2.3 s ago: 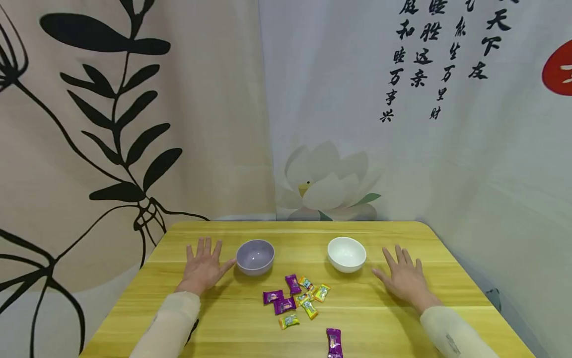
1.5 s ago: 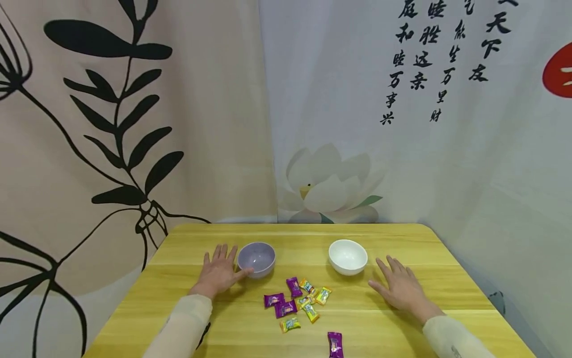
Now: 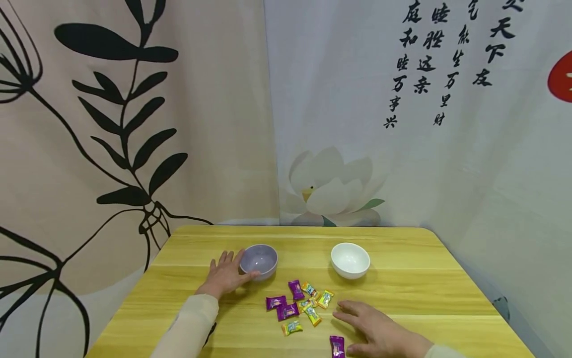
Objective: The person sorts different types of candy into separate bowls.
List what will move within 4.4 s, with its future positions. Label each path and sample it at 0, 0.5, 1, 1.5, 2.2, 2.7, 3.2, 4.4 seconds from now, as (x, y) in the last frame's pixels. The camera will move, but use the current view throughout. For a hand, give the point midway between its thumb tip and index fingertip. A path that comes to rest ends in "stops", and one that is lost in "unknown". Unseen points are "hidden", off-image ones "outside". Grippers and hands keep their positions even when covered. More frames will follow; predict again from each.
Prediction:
purple wrapped candy: (338, 347) (333, 347) (326, 332) (314, 291) (286, 259) (266, 254) (258, 267) (258, 267)
right hand: (334, 330) (324, 342) (321, 331) (309, 290) (281, 262) (262, 255) (275, 251) (290, 293)

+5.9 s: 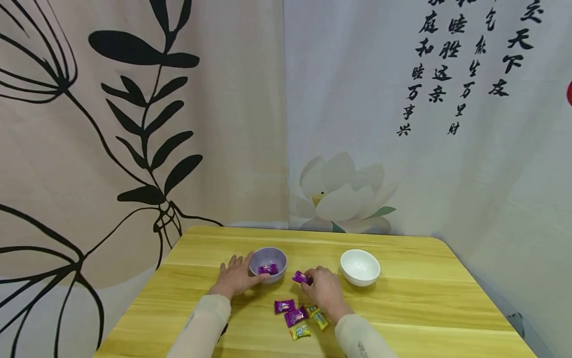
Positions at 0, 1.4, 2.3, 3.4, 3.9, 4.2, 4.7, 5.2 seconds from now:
purple wrapped candy: (302, 278) (277, 257) (272, 267) stops
right hand: (298, 280) (273, 258) (282, 258) (294, 281) (293, 311) stops

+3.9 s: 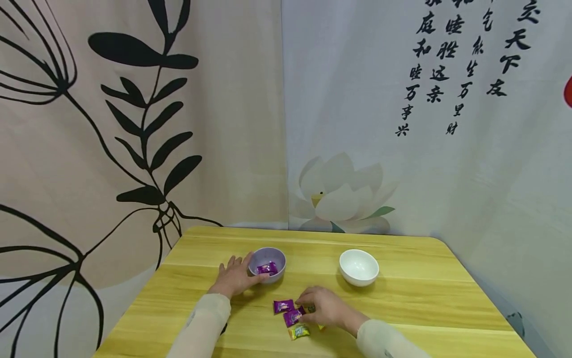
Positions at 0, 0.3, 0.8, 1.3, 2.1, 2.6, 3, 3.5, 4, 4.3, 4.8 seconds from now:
purple wrapped candy: (294, 316) (294, 316) (293, 316) (293, 313) (297, 270) (294, 252) (283, 251) (277, 251) (271, 268) stops
right hand: (291, 311) (292, 312) (292, 314) (291, 310) (293, 269) (291, 254) (280, 252) (273, 251) (277, 252) (284, 256) (286, 269)

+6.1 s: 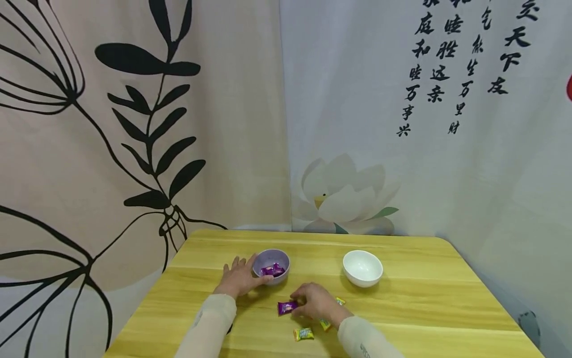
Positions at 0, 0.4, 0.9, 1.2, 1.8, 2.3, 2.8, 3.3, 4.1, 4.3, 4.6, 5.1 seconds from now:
purple wrapped candy: (288, 307) (288, 307) (288, 304) (291, 294) (293, 267) (283, 259) (272, 271) stops
right hand: (285, 306) (286, 310) (286, 303) (288, 295) (289, 268) (281, 260) (268, 255) (283, 253) (315, 250) (324, 249) (341, 250) (360, 259)

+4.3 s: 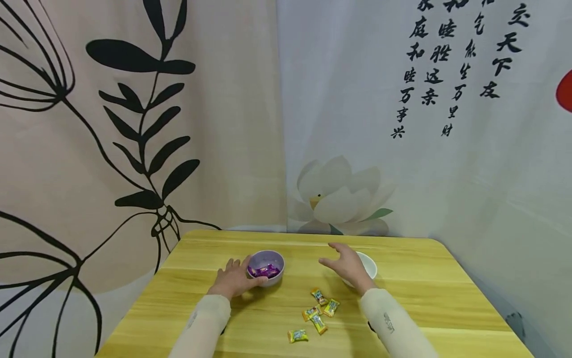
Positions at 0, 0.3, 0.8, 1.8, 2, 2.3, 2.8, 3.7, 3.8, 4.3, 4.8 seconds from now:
yellow wrapped candy: (298, 335) (298, 335) (298, 335) (298, 335) (298, 335) (298, 335) (298, 335) (305, 308) (309, 301) (319, 280) (338, 265)
right hand: (319, 251) (336, 251) (355, 260) (354, 270) stops

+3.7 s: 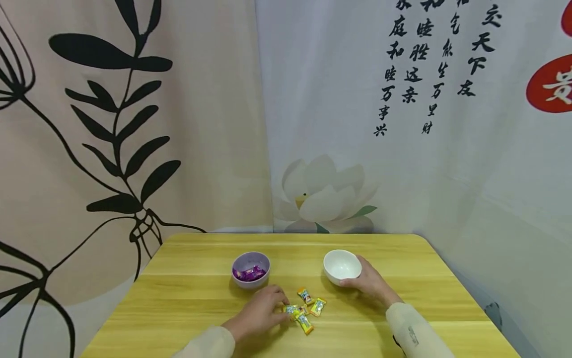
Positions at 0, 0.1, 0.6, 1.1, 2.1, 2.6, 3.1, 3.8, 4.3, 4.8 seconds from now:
yellow wrapped candy: (290, 309) (294, 302) (305, 280) (324, 264) (340, 274) stops
yellow-orange wrapped candy: (305, 295) (305, 295) (305, 295) (305, 295) (305, 295) (305, 295) (306, 296) (303, 295) (303, 289) (309, 274)
left hand: (285, 311) (288, 305) (299, 281) (317, 266) (313, 261) (301, 280) (299, 294) (296, 297) (296, 291) (302, 276)

